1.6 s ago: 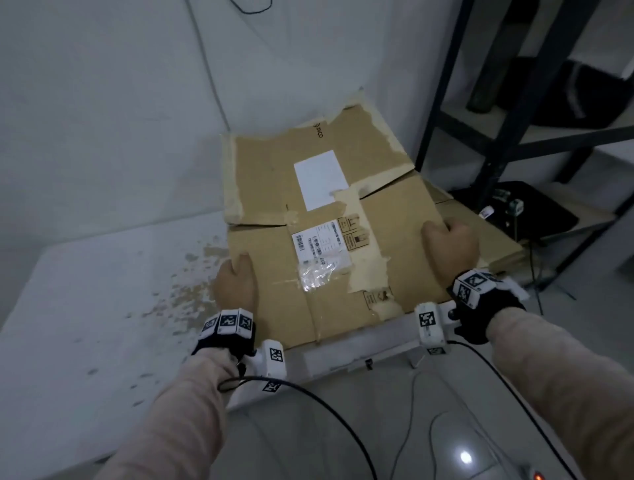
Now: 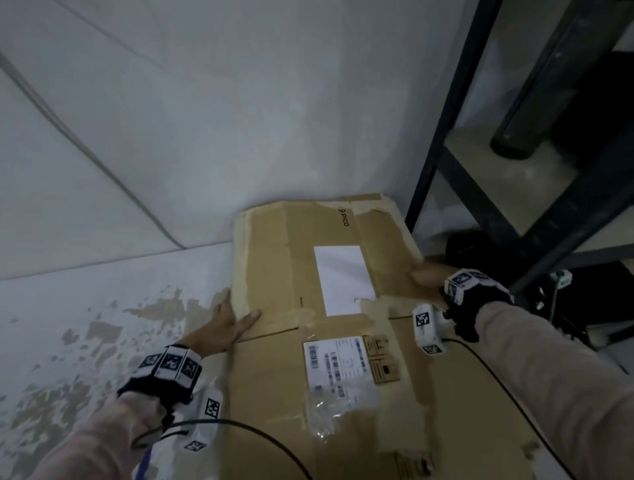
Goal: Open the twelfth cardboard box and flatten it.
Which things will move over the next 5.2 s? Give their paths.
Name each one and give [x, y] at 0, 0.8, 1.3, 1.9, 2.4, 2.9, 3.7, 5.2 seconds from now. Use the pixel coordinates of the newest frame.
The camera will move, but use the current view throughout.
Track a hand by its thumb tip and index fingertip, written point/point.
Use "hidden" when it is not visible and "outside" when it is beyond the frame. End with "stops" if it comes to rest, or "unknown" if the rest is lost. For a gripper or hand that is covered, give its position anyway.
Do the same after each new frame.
flattened brown cardboard boxes: [342, 332] [341, 328] [339, 325] [336, 325] [325, 345] [200, 436] outside outside
left hand: [261, 309]/[237, 286] [238, 292]/[260, 321] [229, 284]/[255, 321] [216, 282]/[255, 303] [218, 329]/[234, 338] outside/[58, 464] outside outside
right hand: [398, 266]/[420, 270] [395, 245]/[400, 261] [397, 239]/[408, 253] [400, 242]/[393, 254] [379, 255]/[374, 262] [249, 276]/[254, 291] outside outside

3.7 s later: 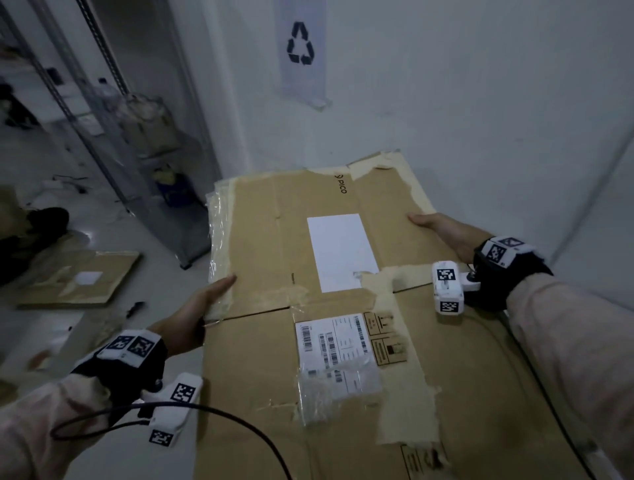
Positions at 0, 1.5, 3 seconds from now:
flattened brown cardboard boxes: [339, 309] [213, 203] [271, 304]
left hand: [237, 279]/[254, 292] [189, 169]/[196, 181] [263, 274]/[264, 282]
right hand: [408, 216]/[400, 233] [269, 178]/[270, 188] [306, 295]/[308, 302]

